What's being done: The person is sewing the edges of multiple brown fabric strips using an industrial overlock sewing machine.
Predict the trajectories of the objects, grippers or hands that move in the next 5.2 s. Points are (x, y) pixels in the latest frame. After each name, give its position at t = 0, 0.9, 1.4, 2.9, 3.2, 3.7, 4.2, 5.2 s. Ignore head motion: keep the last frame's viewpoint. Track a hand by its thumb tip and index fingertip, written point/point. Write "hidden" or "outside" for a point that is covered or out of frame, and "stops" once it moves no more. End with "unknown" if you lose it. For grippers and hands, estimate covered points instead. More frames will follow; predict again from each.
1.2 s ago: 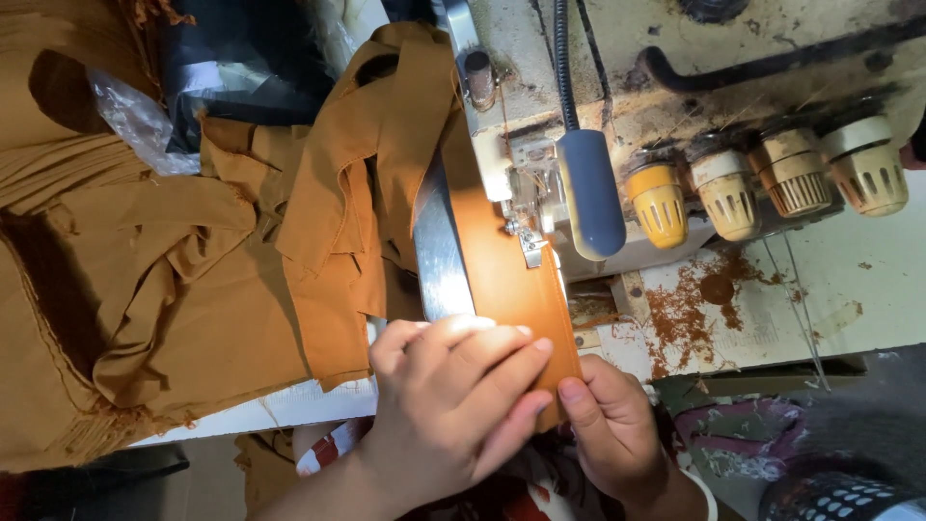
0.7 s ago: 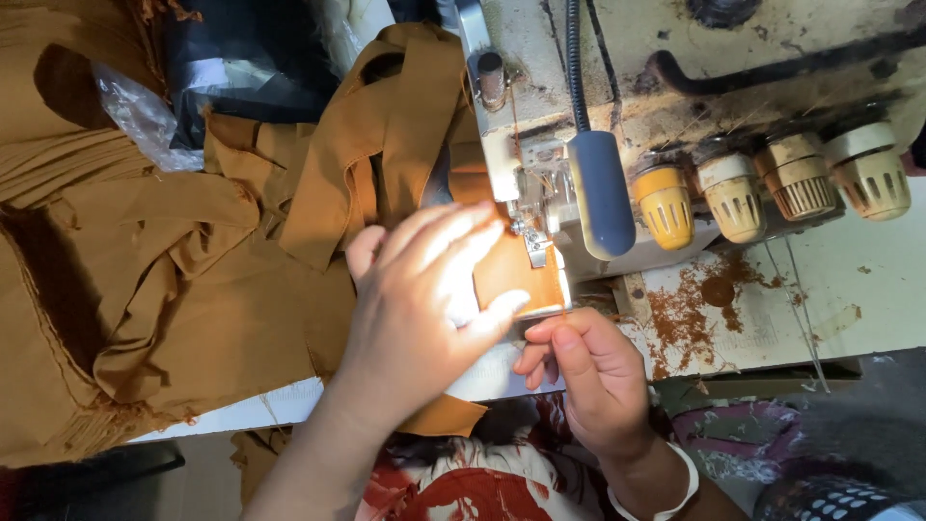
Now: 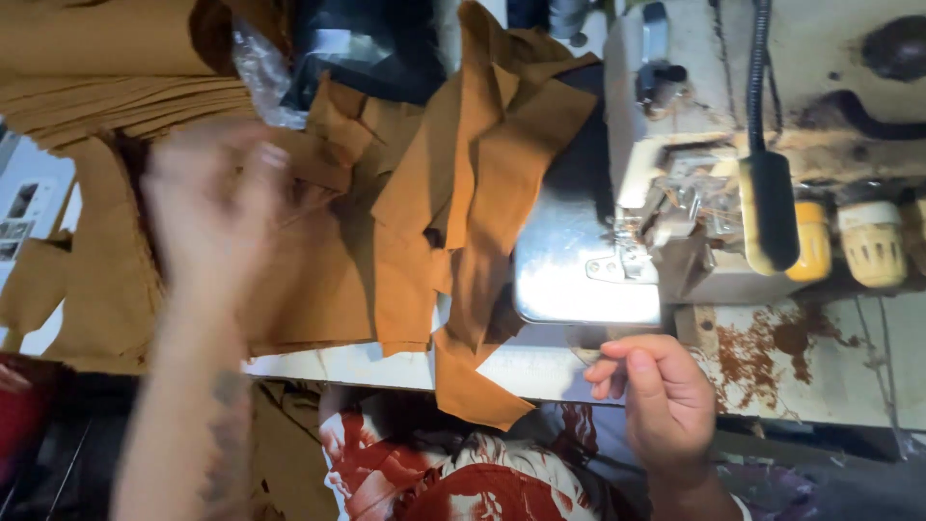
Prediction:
brown fabric strip: hidden (113, 213) (548, 409) (599, 351) (583, 313) (590, 278) (554, 173) (555, 216)
left hand: (267, 155)/(262, 142) (23, 159)/(4, 161) (508, 402)/(526, 415) (610, 367)/(655, 320) (623, 381)/(651, 342) (632, 324)/(619, 289) (592, 219)/(583, 182) (79, 202)/(75, 209)
right hand: (635, 355)/(610, 350) (623, 348)/(600, 342) (526, 474)/(508, 417) (638, 416)/(613, 433) (635, 411)/(616, 429) (648, 353)/(610, 360) (649, 357)/(617, 353) (620, 359)/(618, 350)

